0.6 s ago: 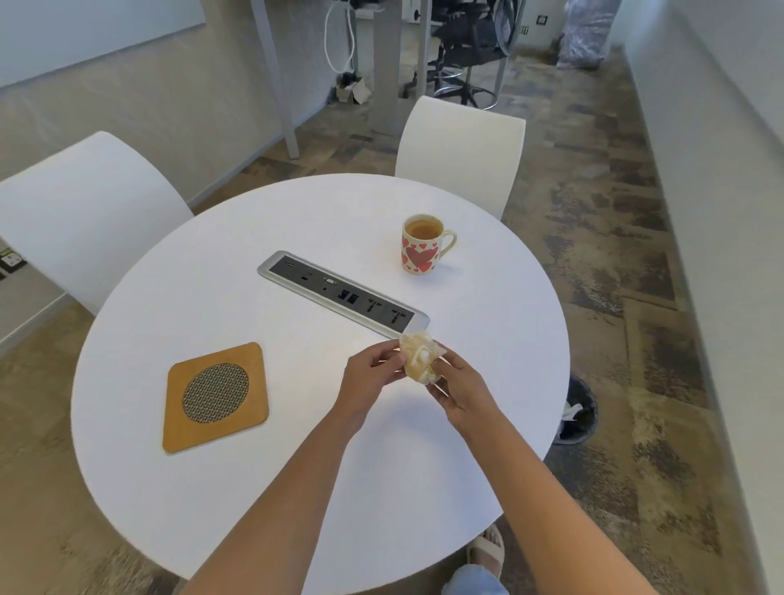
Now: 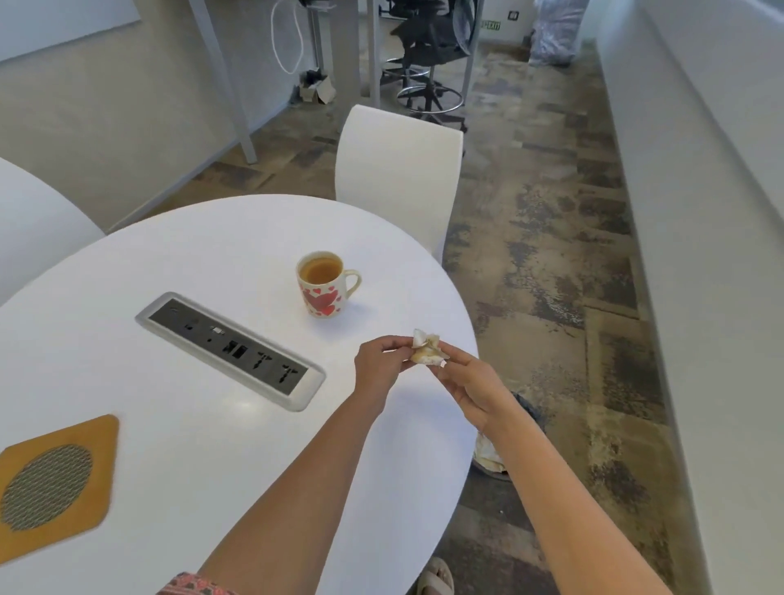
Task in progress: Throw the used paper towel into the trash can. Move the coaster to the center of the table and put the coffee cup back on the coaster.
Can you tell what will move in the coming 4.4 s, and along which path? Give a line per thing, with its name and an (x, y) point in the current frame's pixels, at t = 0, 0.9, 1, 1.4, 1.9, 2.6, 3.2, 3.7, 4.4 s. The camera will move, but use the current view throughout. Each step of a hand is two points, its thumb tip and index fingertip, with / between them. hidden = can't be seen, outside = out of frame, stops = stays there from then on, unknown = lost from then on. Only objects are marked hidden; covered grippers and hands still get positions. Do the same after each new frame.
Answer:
crumpled stained paper towel: (428, 351) (548, 365) (536, 375) hidden hidden hidden hidden hidden hidden
square wooden coaster with mesh center: (47, 486) (47, 486) (47, 486) (47, 486) (47, 486) (62, 481) (75, 474) (182, 451) (263, 468)
left hand: (410, 355)/(416, 344) (521, 339)/(526, 335) (519, 338)/(525, 334) (504, 334)/(510, 331) (364, 353)/(369, 346) outside outside/(5, 495) (77, 480)/(103, 475) (177, 500)/(182, 501)
right hand: (435, 367)/(429, 341) (559, 370)/(559, 360) (554, 373)/(557, 360) (555, 330)/(552, 348) (375, 345)/(373, 344) (89, 457)/(116, 434) (87, 459)/(101, 465) (207, 432)/(220, 420) (293, 458)/(301, 443)

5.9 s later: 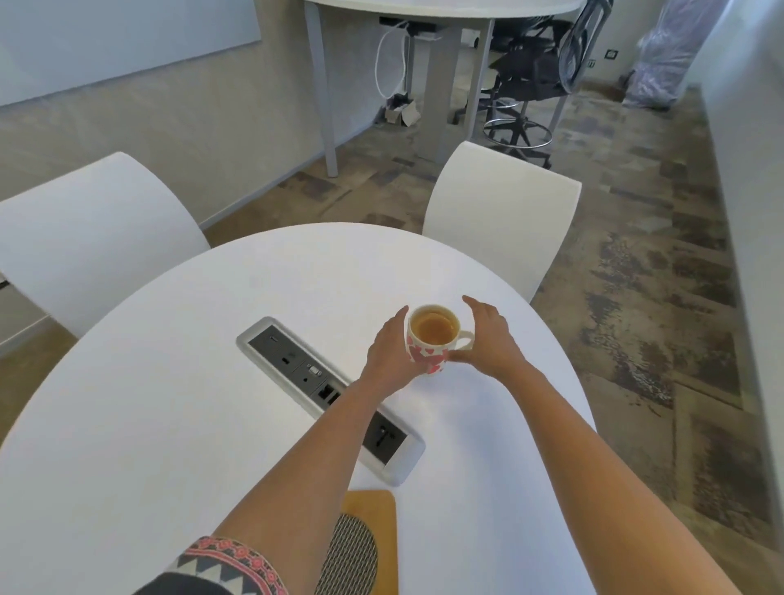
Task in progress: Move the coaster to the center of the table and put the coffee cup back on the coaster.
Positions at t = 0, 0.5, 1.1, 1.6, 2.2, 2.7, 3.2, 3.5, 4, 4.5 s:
coffee mug with red hearts: (432, 337) (433, 334) (433, 334) (423, 339) (346, 475) (336, 540) (331, 554) (332, 556) (329, 566) (328, 576)
left hand: (443, 362)/(407, 309) (439, 368)/(424, 314) (439, 367)/(425, 311) (426, 379)/(413, 313) (348, 545)/(337, 436) outside/(329, 499) outside/(328, 506) outside/(327, 505) outside/(323, 517) (280, 579)/(295, 500)
right hand: (439, 355)/(465, 296) (436, 364)/(425, 319) (436, 367)/(430, 315) (424, 381)/(421, 317) (342, 548)/(346, 446) outside/(339, 503) outside/(335, 516) outside/(333, 514) outside/(337, 524) (365, 580)/(367, 520)

